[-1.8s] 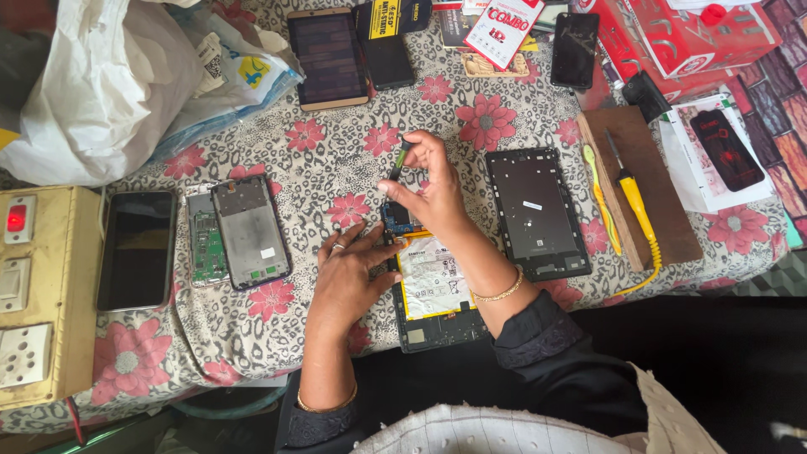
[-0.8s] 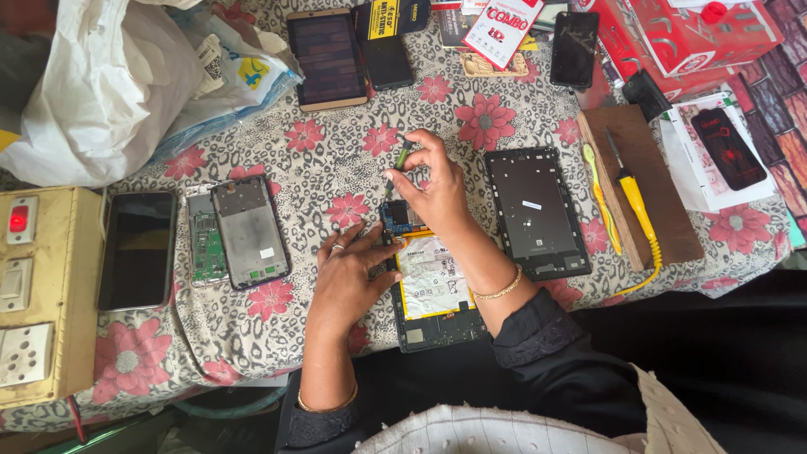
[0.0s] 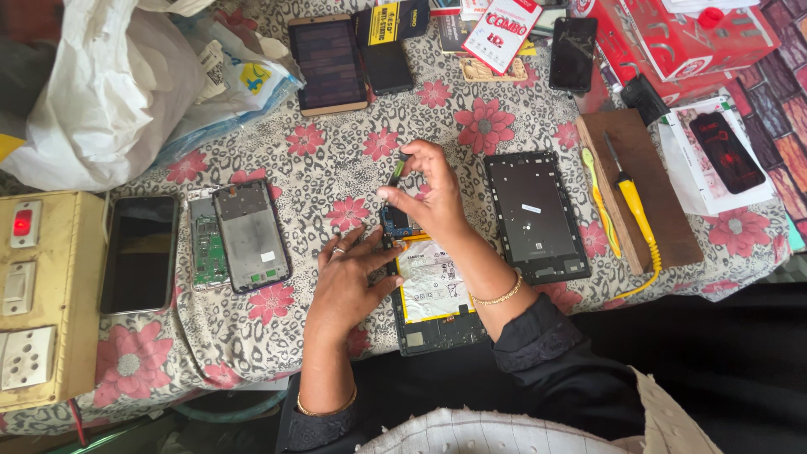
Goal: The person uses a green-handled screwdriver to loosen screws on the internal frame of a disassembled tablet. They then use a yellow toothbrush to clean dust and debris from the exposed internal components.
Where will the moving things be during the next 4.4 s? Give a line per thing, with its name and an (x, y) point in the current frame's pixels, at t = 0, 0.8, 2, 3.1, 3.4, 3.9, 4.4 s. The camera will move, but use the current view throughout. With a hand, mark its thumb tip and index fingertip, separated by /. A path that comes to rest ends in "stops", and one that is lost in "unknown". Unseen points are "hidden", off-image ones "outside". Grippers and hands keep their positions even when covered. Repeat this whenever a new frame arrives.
green-handled screwdriver: (395, 177) (394, 172) (392, 178) (390, 176) (391, 176) (386, 182) (382, 189)
right hand: (383, 190)/(404, 151) (385, 188)/(405, 145) (384, 189)/(397, 156) (383, 192)/(398, 151) (386, 188)/(395, 146) (382, 195)/(390, 151) (379, 199)/(386, 166)

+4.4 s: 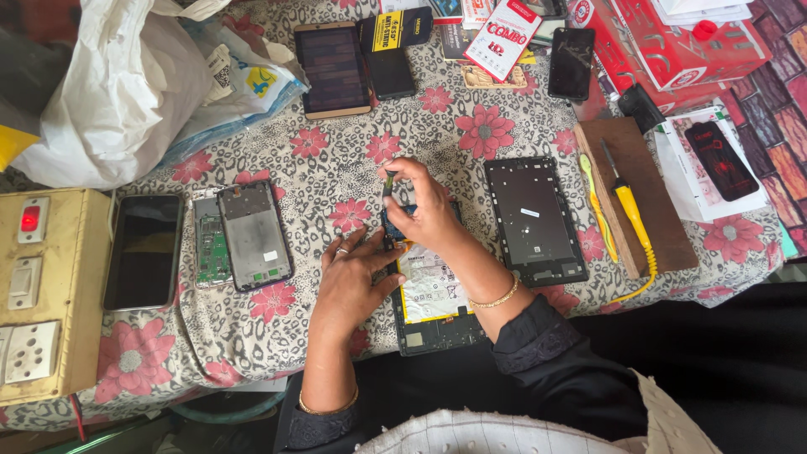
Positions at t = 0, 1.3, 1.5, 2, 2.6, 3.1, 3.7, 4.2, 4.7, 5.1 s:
green-handled screwdriver: (387, 189) (388, 184) (390, 181) (389, 186) (395, 182) (478, 163) (579, 180) (581, 179) (619, 176) (514, 173)
left hand: (403, 281)/(402, 251) (402, 267)/(400, 250) (402, 269)/(402, 250) (405, 267)/(401, 249) (404, 267)/(400, 249) (398, 262)/(398, 245) (559, 276)/(556, 236) (560, 266)/(550, 211) (452, 253)/(440, 227) (415, 266)/(396, 230)
right hand: (384, 199)/(392, 166) (383, 196)/(393, 155) (382, 193)/(394, 154) (380, 197)/(392, 162) (393, 190)/(404, 157) (473, 172)/(509, 139) (574, 177)/(626, 144) (575, 177)/(622, 146) (615, 175)/(672, 149) (505, 177)/(544, 143)

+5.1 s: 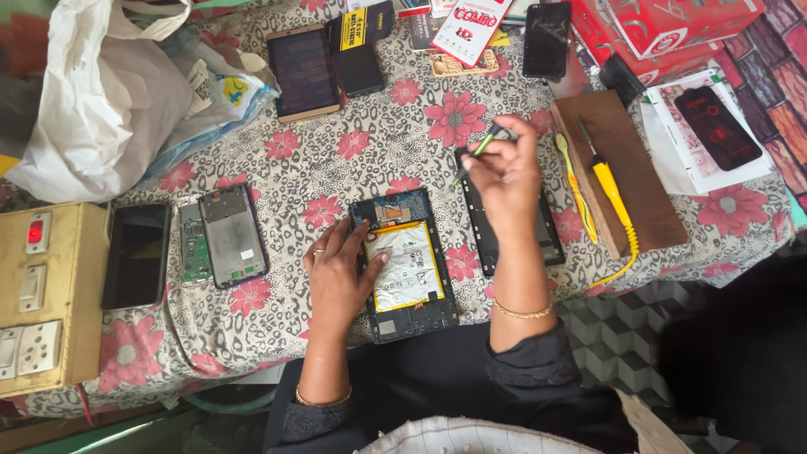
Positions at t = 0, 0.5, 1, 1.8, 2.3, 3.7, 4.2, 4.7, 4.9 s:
green-handled screwdriver: (474, 155) (450, 159) (444, 164) (435, 162) (434, 168) (416, 175) (421, 176) (433, 169) (447, 161)
right hand: (467, 161)/(500, 122) (442, 162)/(471, 129) (439, 163)/(474, 131) (427, 165)/(457, 136) (432, 164)/(466, 138) (409, 175)/(439, 149) (421, 169)/(452, 148) (435, 160)/(469, 142) (448, 153)/(485, 138)

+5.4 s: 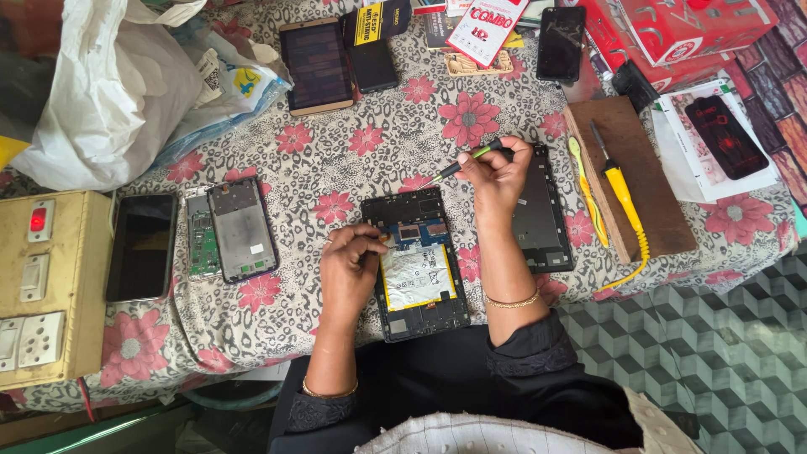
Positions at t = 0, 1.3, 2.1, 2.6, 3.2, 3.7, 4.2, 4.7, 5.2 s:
green-handled screwdriver: (462, 164) (448, 176) (433, 178) (432, 174) (425, 177) (448, 167) (549, 156) (584, 215) (564, 209)
left hand: (373, 253)/(383, 246) (379, 263)/(386, 253) (374, 264)/(385, 253) (374, 264)/(384, 253) (376, 263)/(383, 253) (375, 264)/(383, 252) (379, 256)/(373, 226) (383, 261)/(368, 226) (385, 264)/(364, 223)
right hand: (463, 155)/(499, 140) (448, 166)/(479, 142) (431, 173)/(459, 151) (433, 172)/(462, 157) (421, 179)/(445, 164) (441, 167)/(468, 158) (547, 149)/(583, 146) (590, 193)/(602, 175) (565, 445)/(552, 408)

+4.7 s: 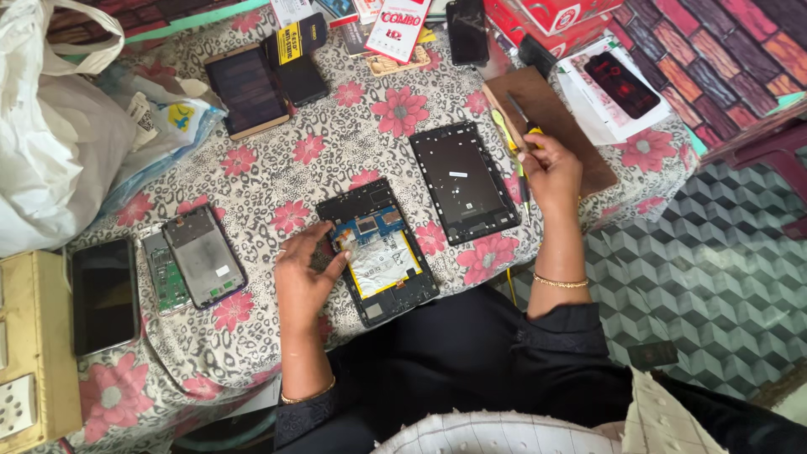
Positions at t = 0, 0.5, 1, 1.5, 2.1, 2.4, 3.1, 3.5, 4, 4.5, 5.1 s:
green-handled screwdriver: (521, 177) (502, 173) stops
yellow toothbrush: (506, 134) (506, 134) (506, 134) (506, 134) (506, 134) (518, 171) (522, 150) (378, 214) (358, 200) (380, 209) (366, 242)
left hand: (348, 254)/(327, 224) (350, 257)/(322, 223) (343, 259)/(315, 228) (346, 264)/(318, 230) (356, 272)/(322, 226) (358, 272)/(323, 228) (355, 264)/(314, 222) (354, 257)/(337, 225) (347, 248)/(338, 229) stops
right hand: (523, 157)/(529, 139) (522, 354)/(509, 330) (490, 418)/(478, 394) (499, 293)/(496, 280) (519, 182)/(521, 155) (524, 175)/(526, 163) (529, 153)/(543, 153) (441, 222)/(429, 205) (434, 233)/(419, 230) (452, 233)/(427, 213) (437, 256)/(415, 242)

